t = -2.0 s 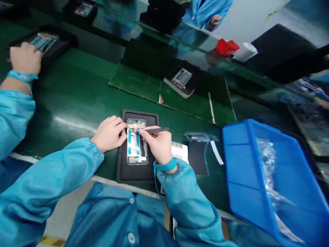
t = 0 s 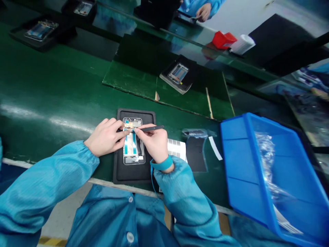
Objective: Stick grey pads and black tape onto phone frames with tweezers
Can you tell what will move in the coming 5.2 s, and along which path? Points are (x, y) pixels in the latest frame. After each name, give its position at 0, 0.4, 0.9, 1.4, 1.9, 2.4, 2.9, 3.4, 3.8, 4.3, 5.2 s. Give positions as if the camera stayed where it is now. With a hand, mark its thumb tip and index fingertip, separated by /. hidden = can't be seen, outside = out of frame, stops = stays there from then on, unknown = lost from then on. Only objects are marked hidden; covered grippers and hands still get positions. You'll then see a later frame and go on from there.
black tweezers: (149, 128) (154, 128) (156, 127) (193, 130) (224, 141) (217, 141) (221, 140) (235, 150) (210, 166) (208, 169) (225, 175)
black tray with phone frame: (134, 145) (134, 145) (134, 145) (123, 146) (176, 150) (176, 150) (176, 150) (176, 150) hidden hidden hidden
black tray with phone frame: (179, 73) (179, 73) (179, 73) (179, 73) (179, 73) (179, 71) (140, 85) (131, 150) (139, 149) stops
left hand: (125, 137)/(129, 133) (126, 138)/(132, 132) (124, 142)/(128, 139) (100, 123)/(101, 112) (162, 96)/(163, 86) (171, 88)/(171, 83) (121, 66)/(117, 68) (137, 118)/(141, 114) (176, 161)/(180, 155) (179, 164)/(180, 158) (181, 160)/(185, 156)
right hand: (135, 128)/(138, 130) (141, 127)/(142, 127) (143, 126)/(143, 126) (179, 125)/(173, 124) (217, 133)/(215, 131) (211, 135)/(212, 134) (212, 131)/(213, 129) (221, 141)/(220, 139) (195, 160)/(193, 158) (192, 164)/(193, 162) (205, 168)/(205, 166)

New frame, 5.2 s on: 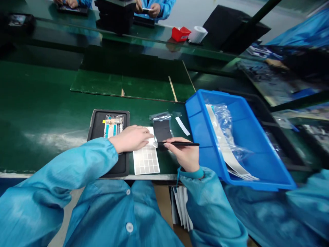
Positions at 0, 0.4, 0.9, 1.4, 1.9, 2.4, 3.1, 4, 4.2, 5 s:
black tweezers: (179, 143) (167, 148) (144, 146) (132, 128) (125, 125) stops
small grey pad: (156, 144) (141, 150) (121, 149) (115, 132) (109, 129) stops
left hand: (147, 141)/(152, 138) (139, 152)/(139, 151) (120, 146)/(122, 146) (110, 156)/(109, 152) (102, 140)/(104, 134) stops
right hand: (164, 142)/(166, 141) (148, 148)/(151, 146) (127, 147)/(131, 145) (117, 128)/(124, 128) (112, 127)/(116, 127) stops

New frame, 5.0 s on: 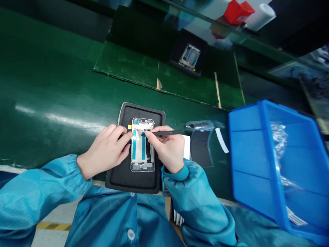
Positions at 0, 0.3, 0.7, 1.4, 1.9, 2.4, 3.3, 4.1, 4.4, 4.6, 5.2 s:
left hand: (129, 144)/(132, 135) (128, 144)/(132, 136) (128, 144)/(132, 136) (128, 144)/(132, 136) (128, 144)/(132, 136) (128, 144)/(132, 136) (128, 144)/(132, 136) (128, 144)/(132, 136) (129, 144)/(132, 135) (132, 147)/(138, 133) (133, 146)/(141, 134)
right hand: (146, 131)/(150, 132) (145, 131)/(150, 132) (146, 131)/(151, 131) (146, 131)/(151, 132) (146, 131)/(151, 132) (145, 130)/(151, 131) (145, 130)/(151, 131) (145, 130)/(151, 131) (146, 131)/(150, 131) (146, 131)/(150, 131) (153, 128)/(156, 129)

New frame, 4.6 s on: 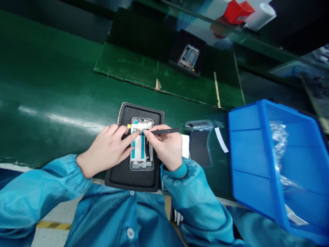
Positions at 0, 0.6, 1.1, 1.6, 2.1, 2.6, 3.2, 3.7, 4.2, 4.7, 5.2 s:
black tweezers: (160, 131) (168, 132) (168, 132) (167, 132) (164, 131) (165, 131) (165, 132) (165, 132) (223, 134) (221, 129) (220, 131)
black tray with phone frame: (136, 146) (136, 146) (136, 146) (136, 146) (136, 146) (136, 146) (136, 146) (134, 148) (80, 124) (52, 103) (52, 103)
black tray with phone frame: (188, 54) (188, 54) (188, 54) (188, 54) (188, 54) (188, 54) (188, 54) (188, 54) (188, 54) (188, 54) (193, 42)
left hand: (131, 146)/(138, 132) (132, 145)/(141, 133) (132, 148)/(136, 135) (132, 146)/(135, 132) (133, 146)/(136, 131) (132, 143)/(136, 132) (132, 143)/(135, 131) (116, 135)/(110, 135) (55, 102)/(49, 107) (178, 71)/(175, 64) (188, 67)/(188, 58)
right hand: (145, 130)/(149, 131) (152, 127)/(155, 128) (153, 128)/(154, 128) (153, 128)/(154, 129) (153, 128)/(153, 129) (154, 129)/(153, 129) (153, 129)/(153, 129) (153, 128)/(153, 129) (205, 128)/(202, 126) (214, 123)/(211, 122) (215, 125)/(213, 124)

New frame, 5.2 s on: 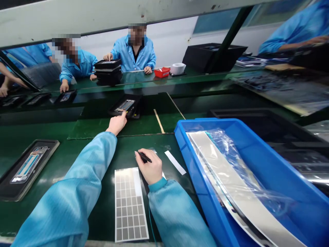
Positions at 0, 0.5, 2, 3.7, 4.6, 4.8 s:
black tweezers: (144, 157) (149, 153) (148, 175) (151, 172) (139, 175) (111, 173)
black tray with phone frame: (125, 106) (97, 128) (89, 204) (89, 204) (92, 203) (94, 201)
small grey pad: hidden hidden hidden (135, 174) (118, 179) (92, 180)
left hand: (125, 119)/(124, 114) (74, 132)/(76, 127) (126, 183)/(131, 177) (65, 166)/(69, 164) (94, 165)/(98, 162) (89, 174)/(93, 171)
right hand: (138, 153)/(136, 153) (140, 149)/(141, 149) (136, 175)/(139, 173) (142, 174)/(139, 173) (124, 174)/(129, 172) (98, 174)/(102, 172)

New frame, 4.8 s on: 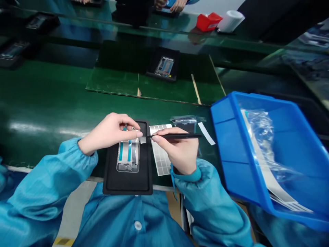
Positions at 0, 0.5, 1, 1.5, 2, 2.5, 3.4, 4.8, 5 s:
black tweezers: (175, 136) (164, 135) (155, 136) (148, 135) (145, 136) stops
small grey pad: (143, 139) (135, 139) (129, 139) stops
left hand: (141, 133)/(139, 131) (133, 135)/(135, 138) (129, 134)/(130, 136) (121, 171)/(120, 161) (121, 159)/(123, 145) (121, 159)/(122, 145) (123, 156)/(124, 142) (123, 156)/(125, 140) (123, 155)/(127, 139)
right hand: (152, 135)/(157, 134) (141, 135)/(147, 134) (135, 137)/(140, 135) (131, 135)/(135, 136) stops

